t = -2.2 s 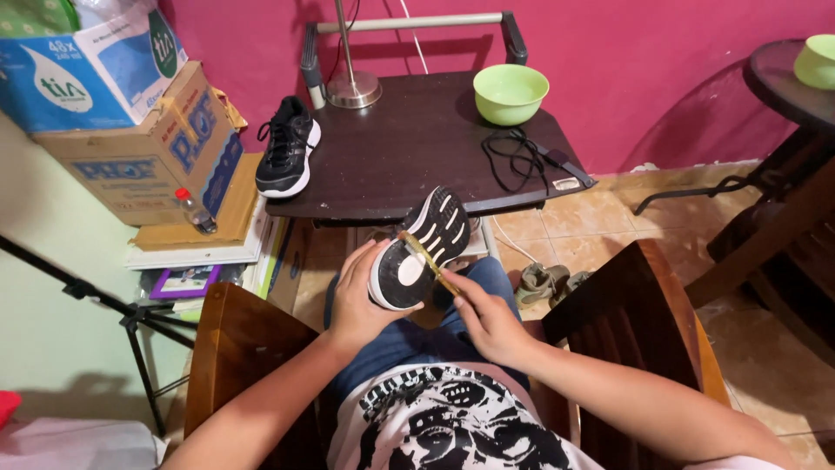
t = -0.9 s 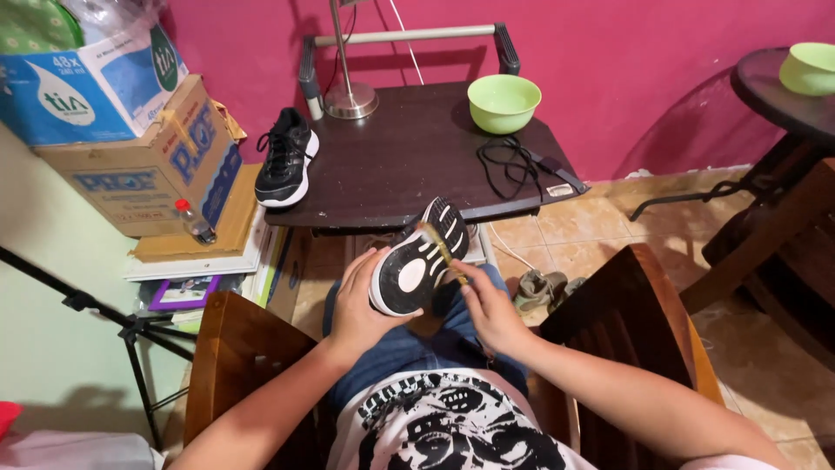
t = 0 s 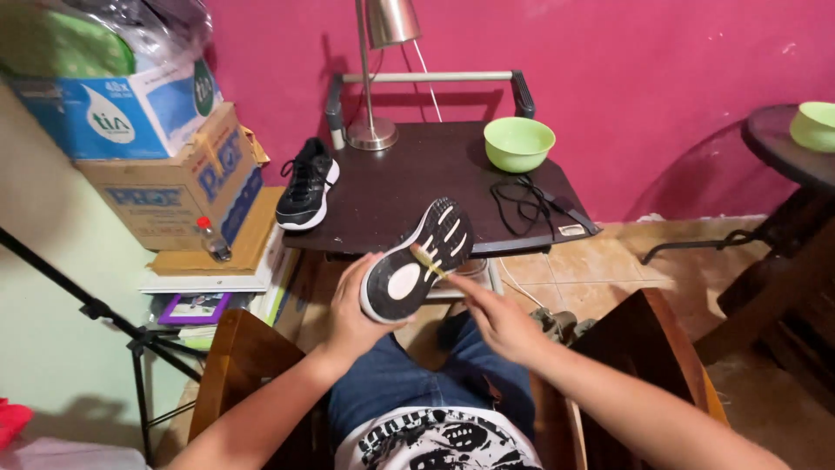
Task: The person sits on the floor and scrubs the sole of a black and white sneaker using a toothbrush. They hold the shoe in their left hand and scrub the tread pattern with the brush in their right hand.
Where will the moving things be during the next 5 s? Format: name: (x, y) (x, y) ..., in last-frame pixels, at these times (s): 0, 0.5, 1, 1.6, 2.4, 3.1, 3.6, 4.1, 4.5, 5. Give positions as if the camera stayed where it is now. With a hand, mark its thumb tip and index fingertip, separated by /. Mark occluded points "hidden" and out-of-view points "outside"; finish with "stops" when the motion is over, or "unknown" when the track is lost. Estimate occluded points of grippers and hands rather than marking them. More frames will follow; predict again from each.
black and white sneaker: (417, 261) (417, 204) (379, 198) (394, 202) (415, 212) (407, 210) (408, 215) (402, 207) stops
yellow toothbrush: (441, 273) (422, 238) (413, 233) (395, 236) (414, 237) (413, 237) (402, 234) (398, 237) (393, 236) (412, 234)
left hand: (414, 314)/(372, 254) (421, 266)/(366, 220) (391, 260)/(332, 218) (399, 259)/(345, 214) (421, 270)/(373, 223) (414, 262)/(360, 219) (415, 268)/(364, 220) (409, 257)/(357, 215) stops
right hand: (467, 300)/(447, 271) (453, 254)/(435, 238) (445, 247)/(426, 234) (428, 244)/(411, 229) (441, 252)/(425, 234) (440, 252)/(425, 237) (429, 249)/(413, 233) (429, 250)/(411, 233) (429, 251)/(408, 236) (438, 247)/(422, 232)

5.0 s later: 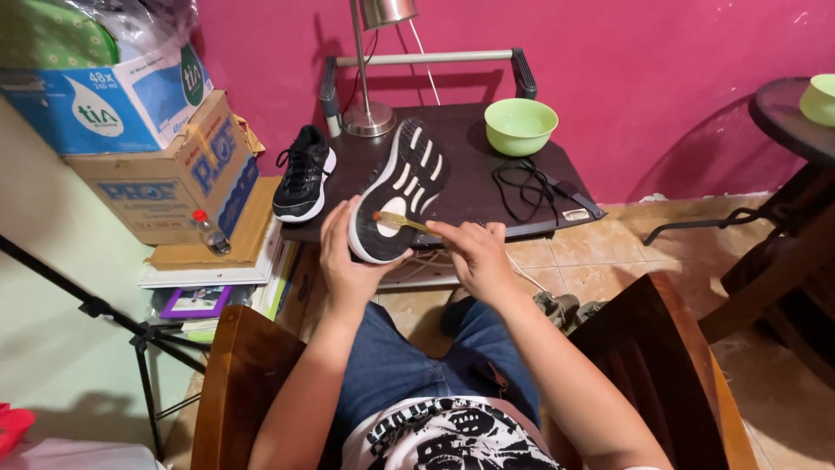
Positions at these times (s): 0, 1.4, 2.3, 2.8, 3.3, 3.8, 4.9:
black and white sneaker: (401, 193) (407, 203) (411, 212) (405, 210) (413, 208) (412, 218) (412, 222)
yellow toothbrush: (416, 226) (425, 210) (440, 200) (411, 219) (398, 245) (408, 242) (439, 222)
left hand: (415, 249)/(355, 202) (417, 257)/(360, 208) (415, 267)/(365, 213) (411, 261)/(359, 214) (418, 262)/(369, 210) (415, 273)/(362, 222) (415, 277)/(361, 228)
right hand: (443, 238)/(426, 224) (451, 233)/(431, 216) (460, 234)/(442, 211) (442, 249)/(422, 226) (435, 267)/(412, 243) (441, 266)/(423, 242) (456, 258)/(441, 235)

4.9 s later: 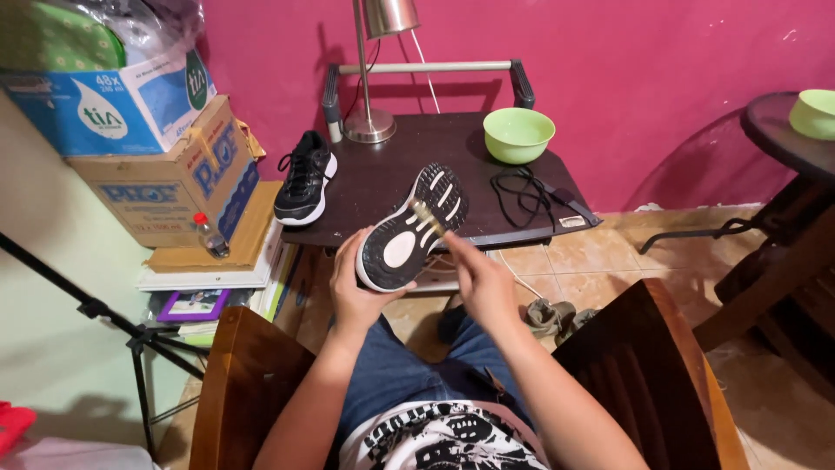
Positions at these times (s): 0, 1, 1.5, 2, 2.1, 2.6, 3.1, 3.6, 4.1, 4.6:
black and white sneaker: (412, 228) (407, 222) (392, 212) (398, 215) (410, 220) (417, 220) (418, 220) (418, 219) (416, 227) (418, 236)
yellow toothbrush: (438, 228) (389, 256) (403, 254) (407, 251) (402, 251) (423, 248) (428, 261) (428, 255) stops
left hand: (414, 283)/(363, 234) (411, 274)/(356, 228) (406, 270)/(346, 225) (415, 271)/(361, 225) (423, 277)/(373, 230) (429, 277)/(376, 226) (427, 277)/(376, 227) (426, 286)/(365, 231) (425, 287)/(367, 236) (426, 290)/(369, 240)
right hand: (455, 265)/(440, 241) (424, 269)/(404, 255) (439, 262)/(418, 250) (437, 263)/(420, 250) (433, 262)/(415, 249) (449, 262)/(436, 247) (460, 275)/(445, 259) (460, 271)/(444, 255) (464, 271)/(449, 252) (457, 267)/(442, 250)

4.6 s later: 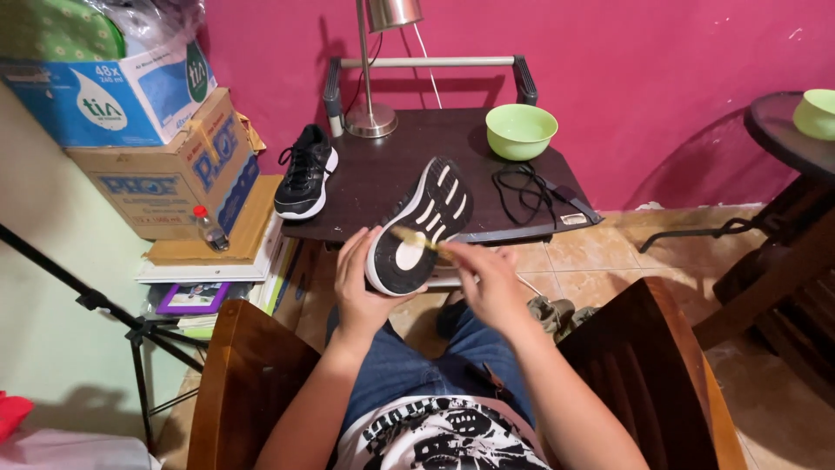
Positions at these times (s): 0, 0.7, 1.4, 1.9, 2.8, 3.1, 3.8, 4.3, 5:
black and white sneaker: (419, 228) (415, 224) (417, 222) (409, 221) (420, 222) (410, 220) (419, 224) (412, 221) (406, 214)
yellow toothbrush: (433, 245) (439, 228) (440, 230) (423, 241) (409, 254) (431, 237) (450, 224) (446, 228) (444, 232)
right hand: (458, 260)/(443, 243) (463, 248)/(452, 234) (453, 246)/(446, 233) (441, 252)/(435, 240) (432, 259)/(426, 246) (453, 246)/(447, 235) (462, 244)/(457, 231) stops

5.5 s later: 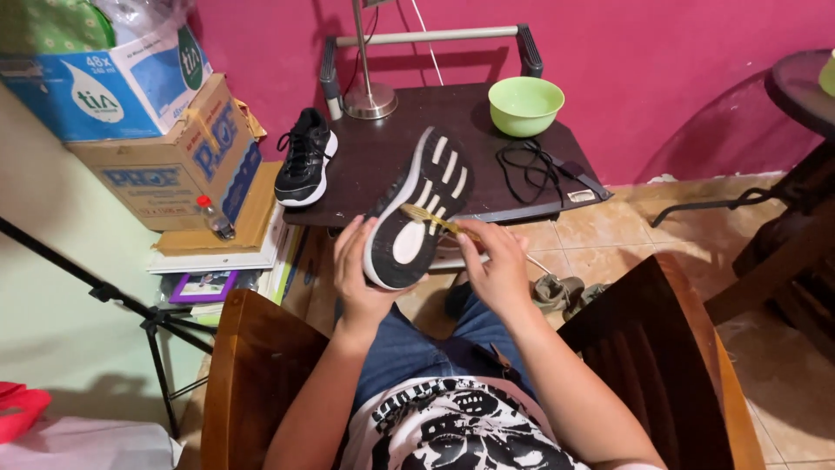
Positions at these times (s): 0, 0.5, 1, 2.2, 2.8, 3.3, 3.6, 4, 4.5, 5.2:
yellow toothbrush: (442, 223) (415, 249) (412, 254) (419, 250) (418, 265) (435, 233) (426, 239) (432, 234) (442, 225) (499, 153)
left hand: (428, 275)/(369, 227) (430, 274)/(368, 228) (430, 276)/(366, 228) (430, 276)/(373, 228) (426, 270)/(369, 223) (426, 272)/(372, 222) (426, 275)/(372, 222) (429, 279)/(371, 228) (428, 288)/(370, 236) (406, 279)/(372, 246)
right hand: (459, 240)/(455, 226) (440, 253)/(433, 242) (439, 260)/(432, 248) (441, 260)/(435, 249) (440, 269)/(433, 258) (453, 250)/(445, 238) (443, 249)/(437, 237) (451, 241)/(445, 229) (469, 233)/(464, 223) (511, 178)/(507, 166)

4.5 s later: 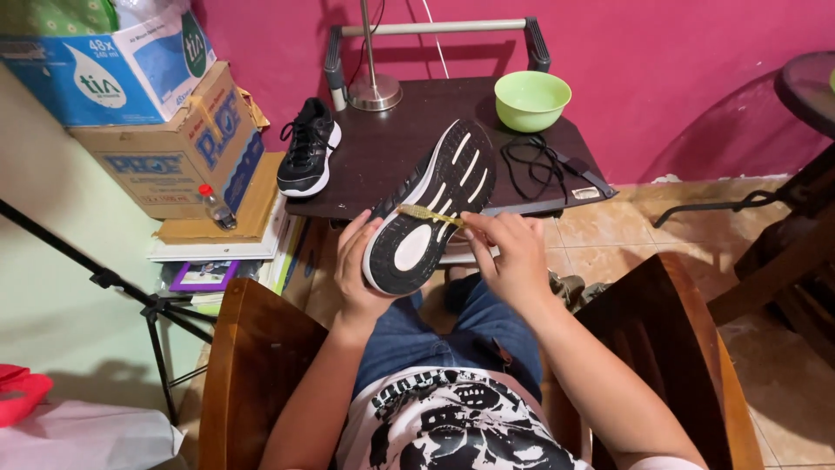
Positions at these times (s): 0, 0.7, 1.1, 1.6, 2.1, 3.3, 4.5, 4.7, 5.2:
yellow toothbrush: (445, 218) (505, 145) (491, 153) (505, 163) (483, 172) (499, 167) (492, 179) (506, 168) (499, 181)
left hand: (430, 281)/(373, 227) (409, 272)/(375, 237) (404, 266)/(371, 236) (422, 277)/(350, 227) (423, 279)/(350, 230) (429, 292)/(364, 235) (425, 281)/(360, 226) (427, 285)/(364, 230) (424, 290)/(360, 233)
right hand: (473, 227)/(468, 217) (516, 171)/(513, 159) (504, 177)/(503, 164) (512, 187)/(508, 173) (506, 193)/(503, 183) (533, 184)/(518, 171) (503, 206)/(500, 187) (513, 197)/(510, 181) (511, 202)/(508, 187)

